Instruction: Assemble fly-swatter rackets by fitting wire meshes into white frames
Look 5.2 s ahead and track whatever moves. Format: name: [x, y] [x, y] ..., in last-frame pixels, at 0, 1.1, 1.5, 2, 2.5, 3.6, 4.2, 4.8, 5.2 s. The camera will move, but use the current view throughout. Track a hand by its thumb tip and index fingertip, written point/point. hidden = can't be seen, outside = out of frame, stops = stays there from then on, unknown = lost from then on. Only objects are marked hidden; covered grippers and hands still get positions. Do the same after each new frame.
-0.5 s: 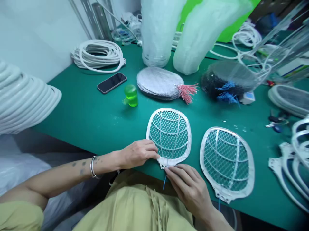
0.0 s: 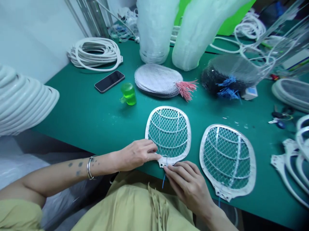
silver mesh with red wire: [158, 79] [158, 79] [158, 79] [157, 79] [178, 68] [169, 134] stops
left hand: [154, 154]/[160, 158] [160, 123]/[168, 122] [165, 77]/[161, 71] [167, 73]/[161, 69] [164, 90]/[178, 81] [147, 145]/[165, 133] [180, 132]/[181, 117] [178, 131]/[180, 117] [169, 130]/[175, 114]
right hand: [171, 174]/[164, 169] [172, 159]/[176, 160] [177, 81]/[180, 85] [176, 74]/[178, 76] [186, 85]/[183, 89] [172, 146]/[173, 147] [172, 145]/[171, 145] [185, 160]/[182, 154] [161, 155]/[169, 125]

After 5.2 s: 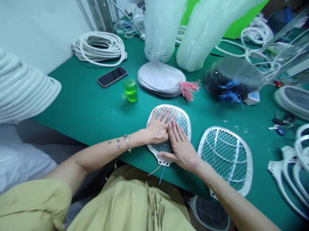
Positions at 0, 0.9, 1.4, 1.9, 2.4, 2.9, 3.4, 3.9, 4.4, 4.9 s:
white racket frame with mesh: [225, 160] [225, 160] [225, 160] [225, 160] [225, 160] [238, 169] hidden [167, 132] stops
left hand: [168, 129]/[175, 114] [158, 177]/[161, 177] [161, 177]/[161, 181] [170, 125]/[171, 114] [178, 139]/[175, 115] [178, 140]/[181, 122] [193, 113]/[190, 105] [153, 114]/[153, 112] [151, 111]/[152, 117] [151, 112]/[151, 117]
right hand: [158, 153]/[168, 124] [162, 158]/[162, 128] [162, 158]/[162, 128] [163, 162]/[164, 129] [229, 168]/[256, 162] [251, 181]/[269, 184] [212, 163]/[225, 139] [201, 135]/[203, 129] [195, 134]/[193, 134] [191, 134]/[191, 134]

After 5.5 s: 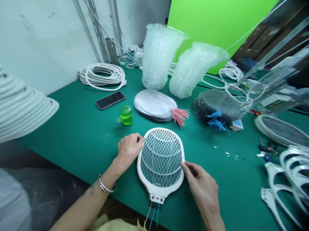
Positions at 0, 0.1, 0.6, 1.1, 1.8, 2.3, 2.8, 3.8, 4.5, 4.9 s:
small green bottle: [126, 116] [126, 116] [126, 116] [126, 116] [126, 116] [126, 116] [126, 116] [126, 116] [150, 187] [148, 185]
left hand: [144, 138]/[142, 142] [144, 138]/[141, 144] [143, 141]/[139, 147] [143, 141]/[140, 147] [143, 141]/[140, 146] [145, 141]/[143, 138] [145, 172]/[151, 136] [144, 158]/[147, 127] [152, 210]/[163, 188] [150, 196]/[160, 176]
right hand: [184, 162]/[184, 164] [185, 162]/[184, 165] [185, 162]/[184, 164] [186, 165]/[185, 171] [186, 162]/[185, 167] [186, 163]/[186, 158] [165, 191]/[181, 153] [159, 187]/[181, 152] stops

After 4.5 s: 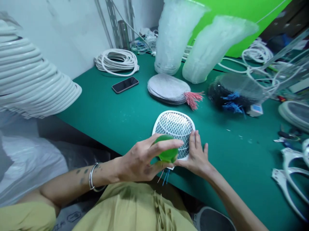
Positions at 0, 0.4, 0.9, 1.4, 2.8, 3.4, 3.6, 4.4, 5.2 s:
small green bottle: [167, 149] [164, 149] [155, 136] [161, 106] [194, 108] [207, 154] [197, 156] [178, 154] [149, 122]
left hand: [168, 164]/[179, 147] [166, 157]/[175, 140] [158, 143]/[164, 127] [167, 112]/[168, 96] [203, 116]/[201, 95] [203, 163]/[223, 154] [198, 165]/[217, 153] [181, 171]/[197, 158] [158, 131]/[158, 111]
right hand: [171, 158]/[193, 131] [171, 158]/[191, 130] [171, 159]/[191, 131] [171, 160]/[191, 131] [184, 160]/[199, 128] [197, 141]/[195, 121] [195, 142]/[194, 122] [194, 142]/[192, 124] [195, 141]/[192, 127]

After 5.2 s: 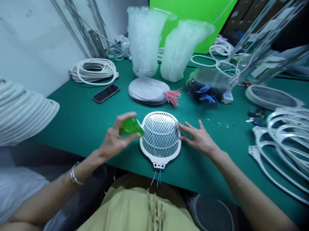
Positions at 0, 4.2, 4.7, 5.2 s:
small green bottle: [131, 126] hidden hidden [113, 107]

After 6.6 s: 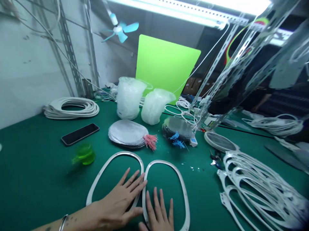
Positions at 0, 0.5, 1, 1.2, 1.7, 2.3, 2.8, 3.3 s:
empty white racket frame: [166, 196] [175, 175] stops
wire mesh with blue wire: hidden hidden [181, 126] [185, 124] [181, 123] [169, 197] [168, 197] [179, 191]
left hand: [141, 210]/[151, 182] [182, 128]/[178, 126] [179, 125]/[176, 126] [185, 122]/[182, 125] [172, 128]/[169, 128] [140, 189]/[143, 174] [140, 180]/[143, 175] [160, 180]/[153, 170]

